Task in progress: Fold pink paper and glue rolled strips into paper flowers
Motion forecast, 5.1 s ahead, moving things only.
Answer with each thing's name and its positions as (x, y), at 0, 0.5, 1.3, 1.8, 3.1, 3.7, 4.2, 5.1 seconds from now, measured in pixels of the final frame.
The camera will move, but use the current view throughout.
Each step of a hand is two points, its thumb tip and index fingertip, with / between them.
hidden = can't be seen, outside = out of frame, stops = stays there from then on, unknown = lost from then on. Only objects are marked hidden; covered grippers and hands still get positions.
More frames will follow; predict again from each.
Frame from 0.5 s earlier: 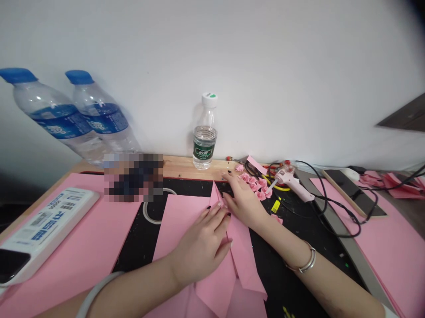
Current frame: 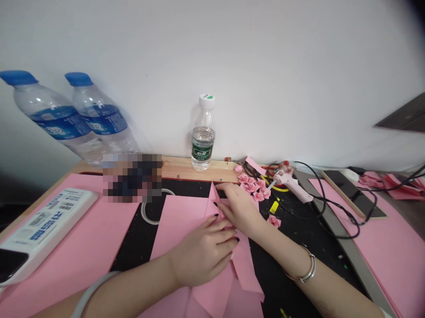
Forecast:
folded pink paper: (234, 256) (223, 252) (206, 236) (206, 236) stops
left hand: (234, 251)/(243, 243) (216, 230)/(204, 223) (210, 204)/(208, 208) (202, 211)/(203, 207) (186, 245)/(208, 214) (186, 246)/(214, 218) (184, 241)/(212, 222) (212, 196)/(214, 202)
right hand: (218, 201)/(214, 188) (213, 206)/(209, 188) (215, 227)/(214, 202) (214, 224)/(215, 198) (215, 218)/(215, 193) (215, 218)/(217, 196) (215, 218)/(228, 189) (214, 222)/(222, 192)

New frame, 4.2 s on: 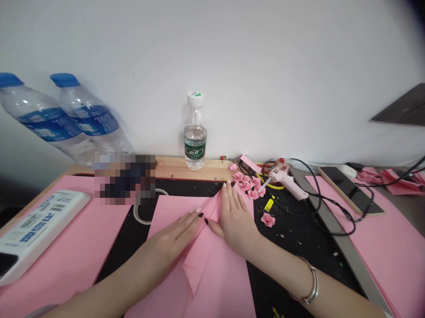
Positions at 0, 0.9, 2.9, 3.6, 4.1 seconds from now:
folded pink paper: (201, 240) (200, 238) hidden (206, 243) (208, 246)
left hand: (176, 241)/(204, 221) (205, 195)/(207, 201) unknown

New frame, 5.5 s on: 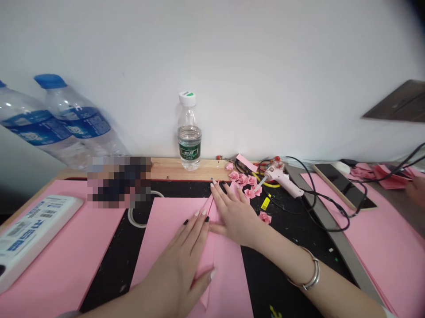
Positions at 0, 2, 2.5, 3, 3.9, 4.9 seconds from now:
left hand: (208, 267)/(213, 225) (214, 286)/(214, 225) (214, 289)/(214, 225) (214, 291)/(215, 226) stops
right hand: (205, 223)/(212, 188) (224, 180)/(219, 183) (221, 179)/(223, 182) (221, 182)/(223, 185) (225, 192)/(215, 179) (223, 205)/(211, 185)

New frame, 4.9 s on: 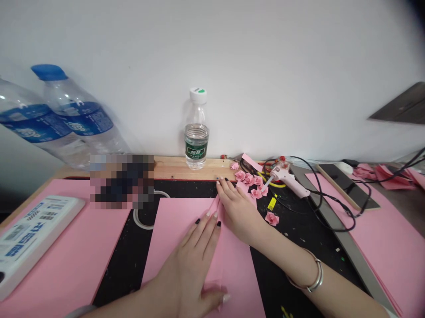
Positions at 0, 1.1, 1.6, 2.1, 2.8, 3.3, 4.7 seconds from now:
folded pink paper: (216, 249) (216, 249) (216, 253) (217, 254) (215, 261) (209, 264) (221, 256)
left hand: (224, 295)/(222, 227) (221, 298)/(222, 226) (223, 296)/(223, 226) (224, 297)/(222, 228) (202, 301)/(215, 252) outside/(210, 254) (215, 231)/(210, 225)
right hand: (230, 205)/(218, 185) (203, 212)/(220, 186) (212, 204)/(219, 182) (217, 219)/(212, 199) (208, 245)/(199, 223) (210, 246)/(198, 224) (222, 224)/(219, 194)

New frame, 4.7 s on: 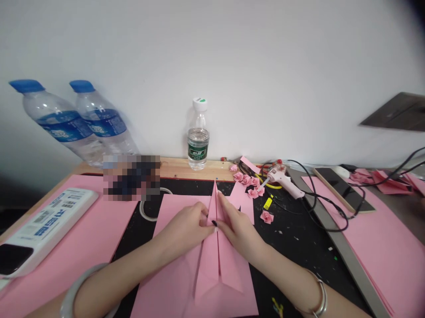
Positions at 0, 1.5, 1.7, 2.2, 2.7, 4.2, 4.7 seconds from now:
folded pink paper: (217, 247) (219, 231) (221, 233) (226, 234) (229, 236) (238, 239) (240, 235)
left hand: (212, 225)/(208, 220) (202, 193)/(198, 204) (203, 195)/(203, 200) (195, 187)/(199, 194) (191, 189)/(194, 195) (193, 210)/(184, 216) (194, 205)/(185, 215)
right hand: (219, 219)/(217, 192) (218, 234)/(219, 232) (219, 234)/(214, 234) (223, 239)/(226, 242) (231, 244)/(229, 244) (238, 246)/(248, 245) (238, 246)/(245, 246)

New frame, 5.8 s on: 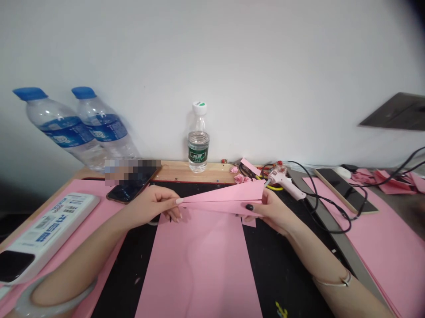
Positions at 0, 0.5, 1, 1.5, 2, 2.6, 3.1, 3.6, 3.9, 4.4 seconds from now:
folded pink paper: (229, 200) (224, 206) (238, 208) (245, 204) (245, 204) (247, 205) (250, 212) (245, 204) (244, 203) (232, 204)
left hand: (184, 201)/(178, 213) (195, 216)/(191, 228) (212, 230)/(212, 241) (210, 222)/(217, 223) (199, 212)/(204, 211) (204, 216)/(209, 215) (212, 229)/(222, 224) (208, 223)/(218, 213) (211, 224)/(220, 215) (194, 217)/(204, 207)
right hand: (246, 205)/(241, 193) (244, 203)/(239, 200) (229, 215)/(231, 227) (236, 207)/(231, 208) (239, 205)/(240, 217) (236, 210)/(239, 223) (229, 224)/(224, 220) (237, 209)/(232, 218) (233, 210)/(227, 204) (239, 203)/(240, 207)

